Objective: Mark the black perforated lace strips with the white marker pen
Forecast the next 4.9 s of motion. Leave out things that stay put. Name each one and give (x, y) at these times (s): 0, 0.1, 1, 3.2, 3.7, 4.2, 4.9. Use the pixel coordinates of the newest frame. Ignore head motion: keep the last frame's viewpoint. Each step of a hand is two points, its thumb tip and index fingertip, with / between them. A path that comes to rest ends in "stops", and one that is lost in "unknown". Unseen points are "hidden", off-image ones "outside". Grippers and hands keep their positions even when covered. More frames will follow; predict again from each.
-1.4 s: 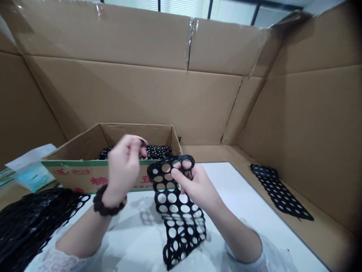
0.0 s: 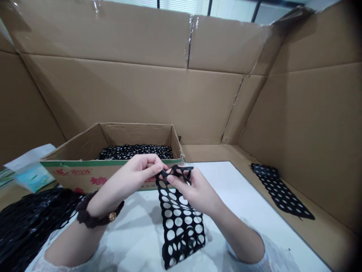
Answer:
black perforated lace strip with small holes: (280, 191) (280, 191) (280, 191) (280, 191) (280, 191) (280, 188) (245, 212)
left hand: (166, 163)/(165, 174) (166, 163)/(163, 174) (135, 139)/(136, 138) unknown
right hand: (168, 175)/(159, 176) (169, 176)/(161, 180) (175, 170)/(173, 171) outside (198, 149)/(193, 148) (271, 191)/(285, 185) (265, 212)/(252, 197)

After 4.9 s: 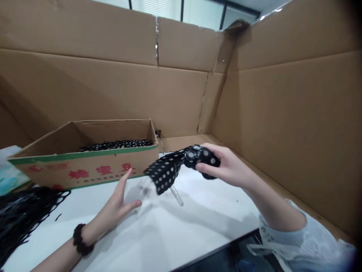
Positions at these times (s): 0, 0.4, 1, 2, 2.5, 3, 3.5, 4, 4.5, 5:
black perforated lace strip with small holes: (180, 162) (153, 193) (148, 195) (144, 200) (156, 191) (155, 195) (157, 191) stops
white marker pen: (176, 196) (176, 196) (176, 196) (170, 176) (189, 148) (142, 168) (142, 188) (143, 189) (145, 185) (143, 190)
left hand: (139, 197)/(132, 172) (123, 187)/(127, 197) (118, 191)/(121, 188) (109, 202)/(113, 193) (121, 198)/(121, 202) (123, 196)/(120, 200) (123, 196)/(114, 201) (122, 194)/(114, 202) (121, 190)/(114, 197) (122, 193)/(115, 201)

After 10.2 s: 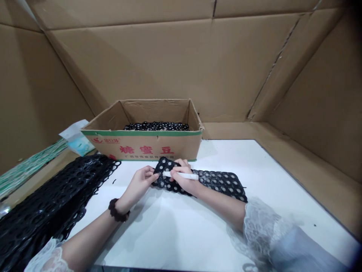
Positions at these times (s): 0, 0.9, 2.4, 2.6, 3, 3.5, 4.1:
left hand: (160, 174)/(156, 175) (160, 175)/(157, 175) (159, 172)/(155, 173) (158, 171)/(156, 172) (159, 176)/(160, 176) (162, 175)/(161, 175) (163, 180)/(158, 183)
right hand: (172, 171)/(171, 181) (169, 173)/(168, 183) (170, 171)/(168, 182) (170, 171)/(168, 182) (166, 173)/(166, 184) (177, 167)/(179, 178) (171, 176)/(171, 187)

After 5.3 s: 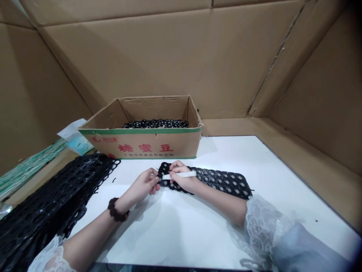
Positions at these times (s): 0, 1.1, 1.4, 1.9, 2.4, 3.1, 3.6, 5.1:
black perforated lace strip with small holes: (204, 179) (204, 178) (204, 179) (204, 178) (203, 178) (201, 179) (202, 181) (194, 188)
left hand: (160, 176)/(159, 175) (160, 175)/(158, 175) (160, 175)/(158, 175) (161, 174)/(159, 174) (161, 175)/(159, 176) (159, 174)/(156, 173) (159, 177)/(157, 176) (153, 175)/(154, 176)
right hand: (171, 172)/(171, 182) (171, 170)/(173, 181) (171, 171)/(172, 181) (172, 171)/(173, 181) (173, 171)/(173, 181) (171, 172)/(170, 182) (166, 173)/(167, 183) (172, 168)/(168, 174)

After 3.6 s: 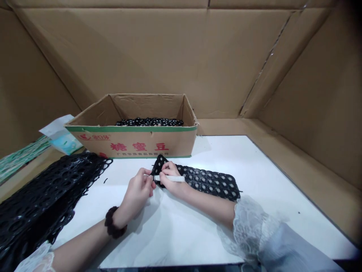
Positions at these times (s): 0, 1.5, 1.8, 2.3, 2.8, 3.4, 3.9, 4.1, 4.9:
black perforated lace strip with small holes: (197, 180) (190, 187) (189, 187) (191, 185) (187, 186) (188, 185) (189, 185) (193, 184) (188, 185)
white marker pen: (170, 178) (178, 173) (178, 172) (174, 174) (177, 171) (177, 170) (176, 171) (175, 175) (177, 170)
left hand: (154, 176)/(152, 176) (148, 175)/(149, 176) (151, 169)/(153, 174) (155, 176)/(153, 181) (153, 171)/(155, 175) (153, 170)/(150, 176) (153, 171)/(151, 178) (155, 174)/(154, 179) (152, 170)/(151, 176)
right hand: (162, 173)/(162, 183) (168, 167)/(164, 174) (168, 166)/(165, 173) (164, 169)/(167, 176) (168, 166)/(168, 175) (169, 165)/(167, 175) (168, 166)/(168, 175) (166, 168)/(168, 176) (169, 166)/(169, 175)

